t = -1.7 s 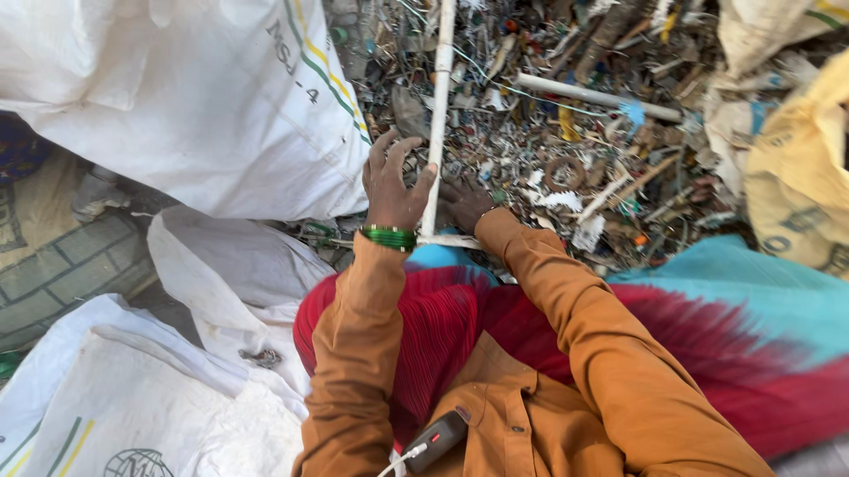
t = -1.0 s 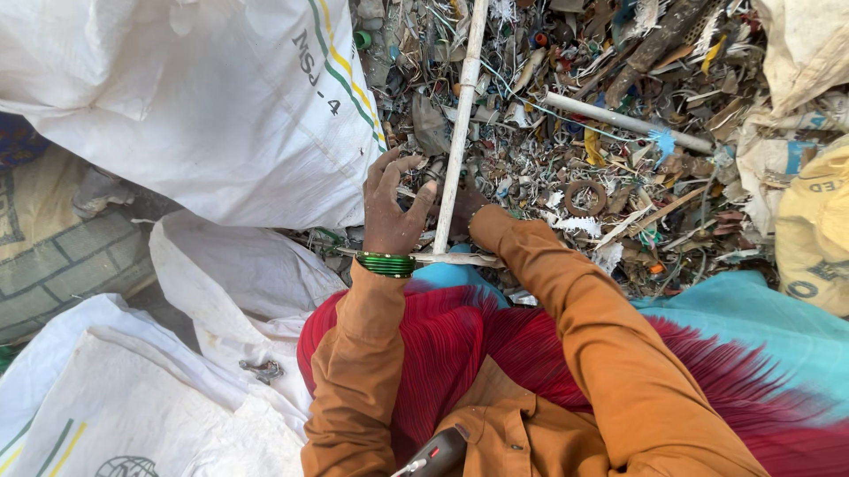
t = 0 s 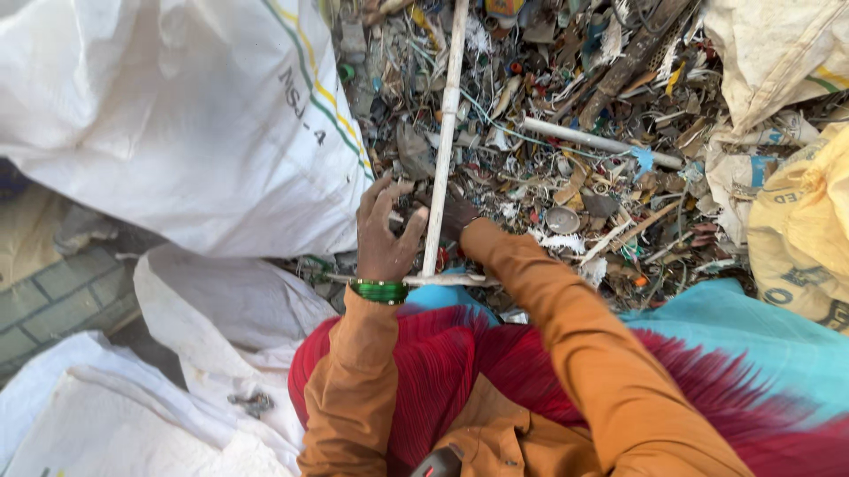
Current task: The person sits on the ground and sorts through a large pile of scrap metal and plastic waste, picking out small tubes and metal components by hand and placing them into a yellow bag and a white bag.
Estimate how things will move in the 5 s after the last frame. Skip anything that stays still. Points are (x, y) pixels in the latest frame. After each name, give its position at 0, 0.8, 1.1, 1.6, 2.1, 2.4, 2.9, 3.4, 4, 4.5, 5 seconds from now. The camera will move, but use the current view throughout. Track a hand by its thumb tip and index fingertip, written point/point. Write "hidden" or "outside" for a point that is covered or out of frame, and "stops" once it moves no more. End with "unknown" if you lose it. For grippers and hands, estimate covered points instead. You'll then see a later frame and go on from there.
small round metal lid: (562, 220) (562, 220) (562, 220) (534, 242) (589, 173) (665, 161) outside hidden hidden hidden hidden
left hand: (422, 214)/(407, 188) (412, 220)/(397, 197) (423, 224)/(408, 202) (458, 235)/(448, 210) (464, 237)/(455, 213) (469, 242)/(455, 220) (457, 233)/(450, 210) (453, 237)/(450, 223) (473, 289)/(467, 270) (476, 318)/(479, 302) (487, 319)/(492, 315)
right hand: (430, 222)/(417, 205) (539, 172)/(541, 150) (644, 170)/(634, 167) (539, 237)/(550, 213) (593, 163)/(587, 160) (672, 161)/(663, 157) outside outside (590, 280)/(595, 266) (547, 282)/(537, 266) (614, 203)/(616, 203)

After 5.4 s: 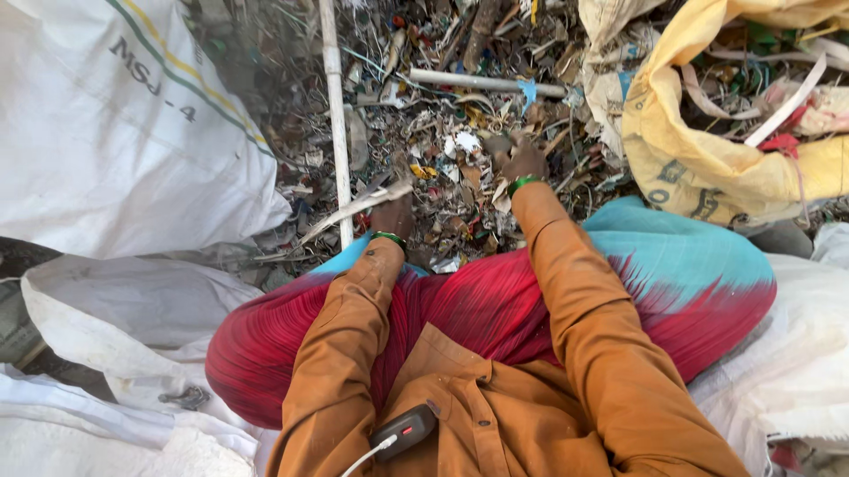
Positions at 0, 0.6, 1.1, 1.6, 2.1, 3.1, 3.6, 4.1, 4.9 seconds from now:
long ragged beige strip: (350, 209) (271, 148) (312, 152) (320, 149) stops
flat pale lavender plastic strip: hidden hidden hidden hidden (401, 160) (527, 123) (579, 77) (555, 94) (554, 103)
curved tan scrap piece: hidden hidden hidden (475, 96) (475, 96) (475, 96) (475, 96) (494, 92) (526, 86)
left hand: (405, 207)/(407, 186) (303, 119)/(304, 122) (343, 142)/(351, 146) (379, 183)/(372, 177) (416, 182)/(403, 173) (432, 150)/(402, 123) (465, 137)/(474, 115) (465, 88)/(463, 77) (443, 174)/(433, 154)
right hand: (496, 153)/(513, 139) (501, 107)/(507, 100) (476, 126)/(481, 127) (523, 145)/(537, 133) (521, 145)/(532, 138) (542, 94)/(539, 66) (593, 45)/(611, 37) (561, 62)/(565, 47) (543, 57)/(540, 75)

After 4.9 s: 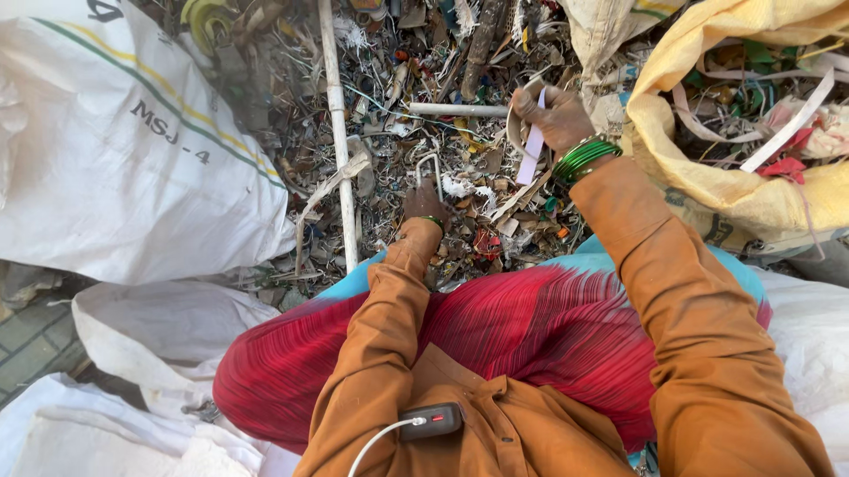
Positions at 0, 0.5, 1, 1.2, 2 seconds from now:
flat pale lavender plastic strip: (533, 143) (516, 154) (517, 152) (533, 135) (546, 105)
white U-shaped tube: (430, 164) (434, 152) (496, 76) (511, 65) (551, 88)
curved tan scrap piece: (519, 117) (502, 131) (505, 124) (526, 108) (542, 126)
left hand: (439, 205)/(430, 186) (444, 190)/(433, 158) (491, 127)/(487, 109) (510, 122)/(508, 97) (463, 125)/(452, 98)
right hand: (517, 100)/(520, 116) (487, 127)/(496, 130) (490, 119)/(496, 107) (516, 101)/(527, 92) (540, 122)/(555, 109)

